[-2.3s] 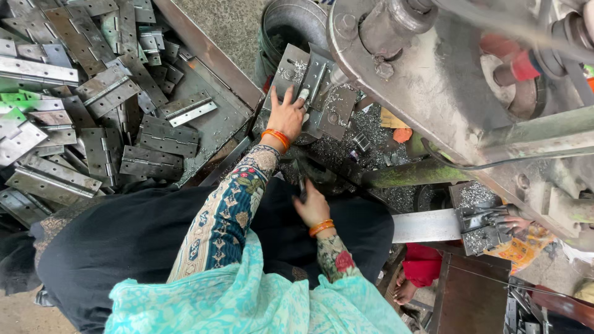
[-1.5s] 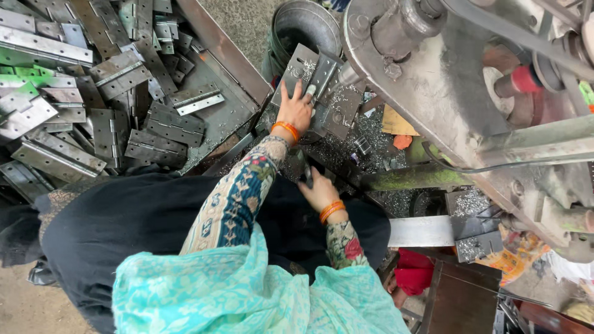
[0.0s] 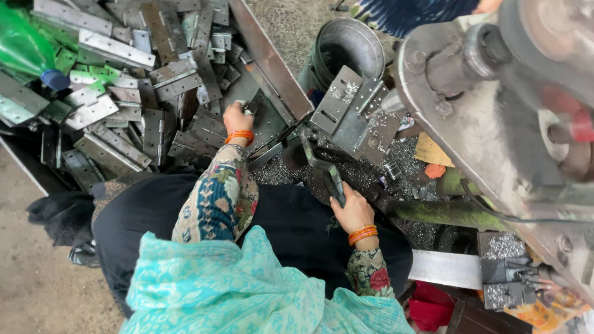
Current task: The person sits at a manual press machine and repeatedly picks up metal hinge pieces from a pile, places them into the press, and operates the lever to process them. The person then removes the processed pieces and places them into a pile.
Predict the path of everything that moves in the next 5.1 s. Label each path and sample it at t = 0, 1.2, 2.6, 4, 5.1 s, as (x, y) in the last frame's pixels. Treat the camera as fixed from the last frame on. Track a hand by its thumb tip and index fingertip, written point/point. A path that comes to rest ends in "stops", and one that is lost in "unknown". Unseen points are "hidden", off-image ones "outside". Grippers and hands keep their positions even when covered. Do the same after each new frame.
dark metal press lever: (332, 178) (331, 197) (326, 206) (334, 189) (335, 184)
steel butt hinge: (251, 105) (359, 116) (366, 109) (353, 127) (347, 138)
left hand: (246, 112)/(244, 103) (339, 153)/(345, 143) (351, 133)/(354, 124) (333, 154)/(331, 143) (336, 138)/(336, 117)
right hand: (332, 198)/(343, 180) (320, 211)/(338, 195) (315, 215)/(333, 199) (326, 203)/(342, 184) (344, 164)/(348, 150)

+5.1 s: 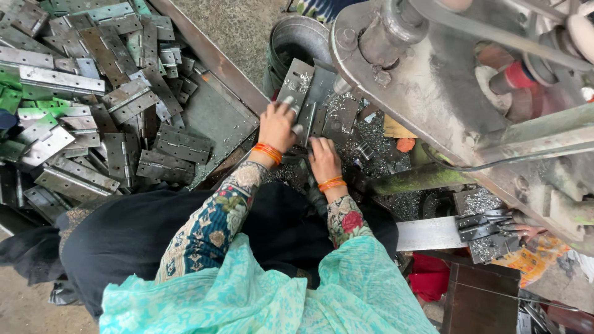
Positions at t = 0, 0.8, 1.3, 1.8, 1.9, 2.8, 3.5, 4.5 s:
dark metal press lever: (307, 172) (309, 187) (307, 184) (307, 189) (306, 181) (307, 181) (306, 182) (305, 186)
steel butt hinge: (308, 124) (318, 113) (318, 99) (320, 104) (318, 99) (320, 94) (322, 85) (317, 91)
left hand: (300, 128)/(296, 108) (303, 137)/(305, 128) (305, 128)/(307, 120) (307, 128)/(307, 120) (308, 126)/(307, 119) (313, 119)/(311, 115) (313, 115)/(312, 108) (307, 115)/(305, 105)
right hand: (312, 151)/(313, 136) (302, 203)/(318, 180) (301, 202)/(316, 180) (300, 201)/(314, 182) (301, 198)/(316, 179) (302, 195)/(314, 179) (300, 198)/(316, 179) (296, 200)/(311, 178)

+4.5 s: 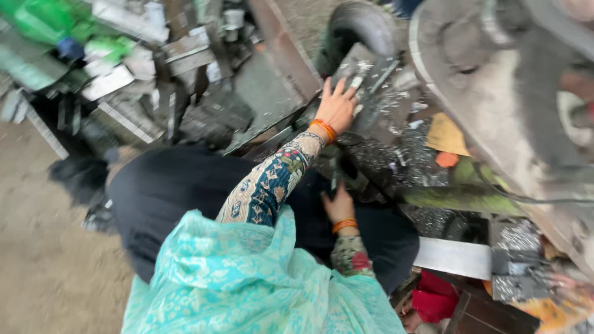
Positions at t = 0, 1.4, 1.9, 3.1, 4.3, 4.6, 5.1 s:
dark metal press lever: (334, 178) (340, 172) (343, 172) (341, 179) (347, 170) (340, 179) (331, 182)
steel butt hinge: (376, 83) (391, 68) (391, 68) hidden hidden hidden hidden
steel butt hinge: (226, 111) (363, 98) (370, 99) (375, 96) (382, 83) (384, 81) (386, 76)
left hand: (355, 107)/(355, 96) (347, 133)/(353, 129) (346, 133)/(356, 127) (356, 116)/(356, 110) (363, 113)/(361, 104) (366, 103)/(370, 93) (363, 105)/(364, 98)
right hand: (322, 190)/(342, 172) (332, 184)/(350, 170) (334, 186)/(353, 169) (331, 189)/(349, 173) (337, 183)/(352, 169) (330, 190)/(347, 174) (322, 194)/(342, 177)

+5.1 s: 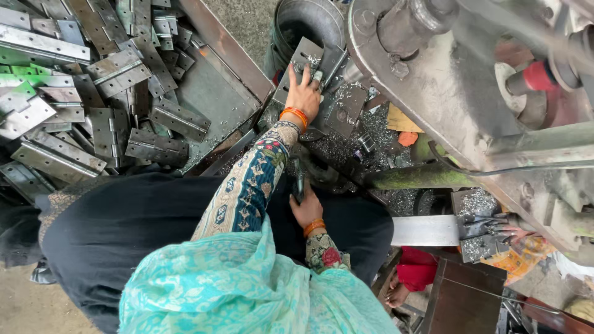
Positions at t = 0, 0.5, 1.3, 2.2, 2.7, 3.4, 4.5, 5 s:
dark metal press lever: (298, 183) (304, 168) (312, 162) (305, 159) (308, 169) (306, 168) (307, 171) (298, 178)
steel butt hinge: (331, 71) (323, 80) (305, 117) (310, 111) (320, 102) (322, 90) (327, 79) (324, 70)
left hand: (315, 102)/(315, 94) (308, 115)/(307, 104) (303, 122)/(296, 117) (304, 138)/(299, 118) (306, 132)/(305, 119) (309, 114)/(307, 108) (312, 112)/(314, 99) (312, 103)/(310, 92)
right hand: (290, 196)/(307, 176) (299, 185)/(313, 166) (314, 169)/(321, 155) (306, 161)/(316, 137) (304, 189)/(319, 165) (301, 184)/(316, 166) (301, 188)/(315, 169) (290, 195)/(307, 172)

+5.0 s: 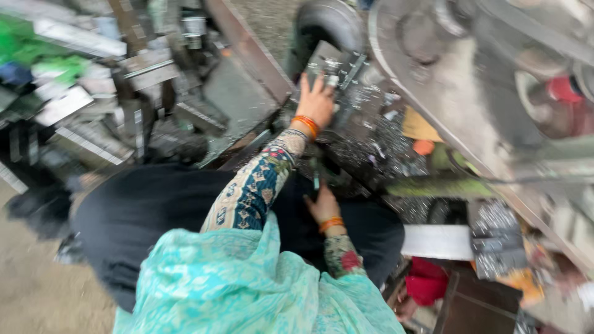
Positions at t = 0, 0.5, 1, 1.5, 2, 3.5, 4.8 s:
dark metal press lever: (316, 178) (320, 155) (323, 159) (324, 165) (327, 166) stops
steel butt hinge: (201, 116) (204, 98) (224, 93) (337, 91) (340, 108) (346, 91) (356, 74)
left hand: (334, 104)/(332, 93) (224, 105)/(227, 102) (220, 99)/(230, 84) (327, 101)/(332, 84) (323, 146)/(323, 124) (332, 115)/(329, 107) (337, 109)/(336, 103)
right hand: (307, 194)/(325, 172) (320, 175)/(331, 157) (320, 177)/(332, 158) (319, 180)/(333, 158) (319, 180)/(335, 160) stops

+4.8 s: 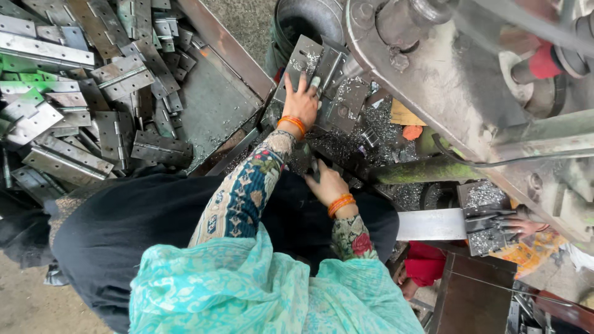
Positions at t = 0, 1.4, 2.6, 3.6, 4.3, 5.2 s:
dark metal press lever: (314, 167) (306, 165) (302, 175) (307, 179) (308, 171) (300, 159)
steel butt hinge: (328, 72) (303, 124) (313, 101) (320, 92) (322, 74) (321, 66)
left hand: (313, 107)/(312, 101) (297, 137)/(299, 129) (296, 128)/(298, 118) (306, 113)/(305, 107) (308, 111)/(308, 101) (189, 141)/(196, 132)
right hand: (306, 181)/(319, 163) (305, 176)/(315, 163) (294, 197)/(311, 170) (299, 190)/(313, 171) (302, 187)/(313, 168) (298, 179)/(309, 163)

